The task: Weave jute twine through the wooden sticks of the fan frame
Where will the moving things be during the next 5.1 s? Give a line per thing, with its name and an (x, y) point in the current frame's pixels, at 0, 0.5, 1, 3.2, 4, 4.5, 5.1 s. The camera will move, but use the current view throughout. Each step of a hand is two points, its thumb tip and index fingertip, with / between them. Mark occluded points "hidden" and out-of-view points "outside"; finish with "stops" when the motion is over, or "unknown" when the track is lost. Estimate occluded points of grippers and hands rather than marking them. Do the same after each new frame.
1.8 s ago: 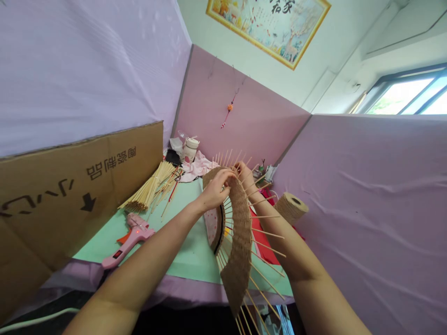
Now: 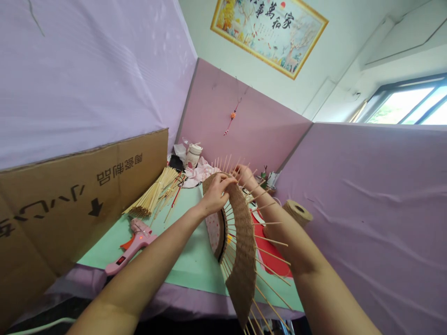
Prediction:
woven fan frame with wooden sticks: (242, 223) (241, 224) (241, 225) (243, 157) (239, 154) (241, 150) (239, 177)
strand of jute twine: (235, 175) (228, 174) (229, 174) (240, 225) (247, 229) (272, 159) (270, 192)
left hand: (225, 193)/(237, 182) (221, 190)/(227, 172) (222, 188)/(229, 172) (216, 197)/(218, 196) (218, 187)/(213, 183) (211, 183)/(211, 180) (217, 198)/(217, 200)

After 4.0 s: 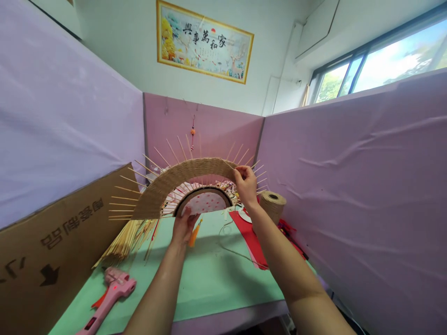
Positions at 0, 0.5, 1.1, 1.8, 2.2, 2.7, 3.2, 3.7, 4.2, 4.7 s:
woven fan frame with wooden sticks: (199, 168) (195, 166) (210, 189) (212, 199) (215, 198) (220, 198) (220, 196) (215, 195) (215, 194) (210, 192)
strand of jute twine: (223, 237) (217, 167) (237, 194) (230, 201) (228, 196) (232, 196) (233, 193) (236, 194) stops
left hand: (191, 205)/(187, 203) (182, 204)/(184, 200) (198, 215)/(198, 218) (206, 203)/(207, 199) (213, 192)/(215, 188) (221, 186)/(214, 190) (218, 185)/(216, 182) (224, 190)/(228, 178) (227, 189)/(228, 181) (232, 191)/(233, 191)
right hand: (235, 170)/(236, 170) (227, 178)/(234, 162) (243, 201)/(244, 199) (240, 204)/(240, 203) (240, 204)/(241, 202) (241, 205)/(242, 205) (245, 200)/(242, 198) (245, 199)/(240, 198) (247, 200)/(249, 198) (245, 200)/(248, 199)

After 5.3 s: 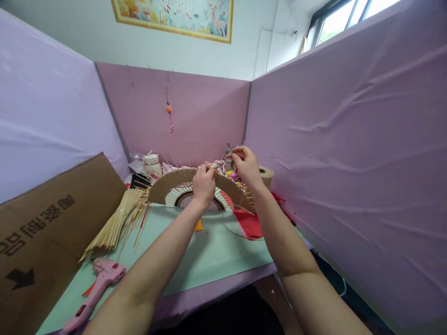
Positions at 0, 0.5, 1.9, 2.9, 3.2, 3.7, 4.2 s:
woven fan frame with wooden sticks: (191, 176) (194, 175) (195, 173) (196, 172) (197, 172) (201, 172) (203, 171)
strand of jute twine: (223, 159) (228, 179) (233, 182) (233, 183) (231, 183) (233, 188) (246, 196)
left hand: (216, 171)/(216, 173) (217, 170)/(217, 172) (223, 175)/(223, 175) (223, 174)/(223, 175) (221, 174)/(223, 173) (227, 187)/(234, 181) (235, 182)/(234, 183)
right hand: (232, 154)/(233, 152) (241, 191)/(235, 187) (240, 194)/(240, 188) (245, 196)/(239, 188) (239, 205)/(235, 192) (237, 208)/(233, 193) (256, 202)/(251, 198)

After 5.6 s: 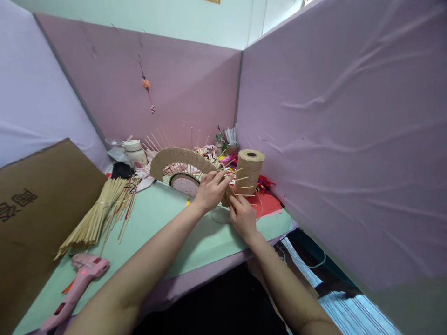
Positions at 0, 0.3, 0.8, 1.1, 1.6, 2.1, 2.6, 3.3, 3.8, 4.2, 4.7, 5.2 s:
woven fan frame with wooden sticks: (190, 158) (191, 158) (192, 157) (191, 157) (193, 155) (182, 171) (187, 159) (190, 156) (186, 157) (181, 158) stops
strand of jute twine: (230, 190) (230, 190) (244, 191) (245, 192) (233, 200) (232, 204) (233, 196) (232, 195) (230, 195) (229, 196) (235, 194) (237, 194)
left hand: (225, 185)/(232, 177) (230, 185)/(231, 183) (231, 182)/(231, 184) (231, 182)/(231, 184) (230, 181)/(231, 181) (224, 195)/(234, 192) (230, 187)/(227, 188) (228, 188)/(228, 188) (226, 188)/(226, 189) (226, 191)/(224, 191) (222, 185)/(220, 184) (221, 186)/(219, 187)
right hand: (232, 203)/(226, 193) (233, 205)/(228, 192) (258, 198)/(254, 199) (258, 196)/(256, 198) (232, 212)/(229, 203) (233, 211)/(229, 203) (238, 208)/(233, 196) (236, 209)/(233, 197) (233, 209)/(231, 197) (232, 209)/(230, 198) (246, 205)/(241, 200) (247, 199)/(248, 201)

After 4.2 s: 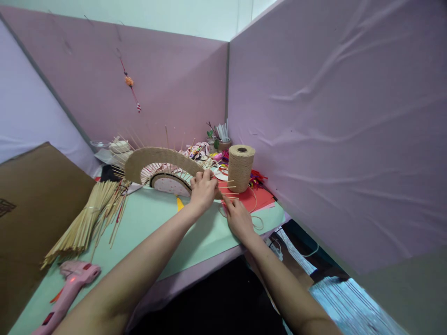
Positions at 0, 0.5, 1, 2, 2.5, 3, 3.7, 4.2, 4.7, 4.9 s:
woven fan frame with wooden sticks: (170, 157) (169, 154) (168, 155) (172, 146) (168, 140) (175, 147) (190, 164) stops
strand of jute twine: (221, 193) (227, 191) (229, 191) (228, 190) (227, 184) (230, 191) (233, 197) (231, 200) (231, 204) (235, 197)
left hand: (218, 189)/(216, 188) (213, 182)/(211, 182) (212, 183)/(211, 185) (216, 168)/(213, 167) (213, 155)/(207, 156) (221, 174)/(213, 173) (227, 181)/(229, 171) (227, 202)/(231, 199) (224, 207)/(232, 200) (223, 208)/(232, 202)
right hand: (225, 206)/(223, 195) (238, 202)/(233, 197) (239, 195)/(240, 197) (231, 198)/(227, 199) (233, 188)/(230, 189) (233, 191)/(232, 193) (238, 191)/(241, 194) (229, 202)/(234, 205) (227, 204)/(229, 208) (237, 196)/(238, 198)

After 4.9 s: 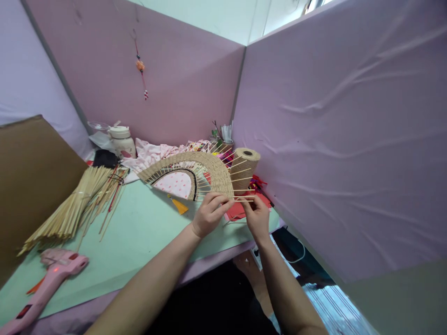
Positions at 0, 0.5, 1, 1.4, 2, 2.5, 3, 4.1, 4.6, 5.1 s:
woven fan frame with wooden sticks: (201, 159) (200, 159) (201, 161) (200, 161) (199, 163) (197, 164) (197, 164) (195, 167) stops
strand of jute twine: (240, 198) (245, 198) (234, 199) (232, 199) (236, 194) (240, 193) (234, 192) (227, 192) (234, 189) (227, 189)
left hand: (227, 207)/(237, 202) (225, 207)/(236, 204) (225, 209)/(234, 201) (228, 205)/(231, 202) (226, 208)/(229, 211) (226, 210)/(228, 213) (226, 211)/(228, 214) (219, 208)/(225, 200) (217, 209)/(224, 202) (216, 210)/(224, 202)
right hand: (241, 197)/(241, 200) (256, 198)/(254, 197) (227, 193)/(228, 196) (225, 195)/(228, 199) (233, 192)/(238, 199) (247, 188)/(246, 191) (238, 185)/(237, 188) (227, 189)/(228, 191) (245, 182)/(244, 185) (227, 181)/(229, 184)

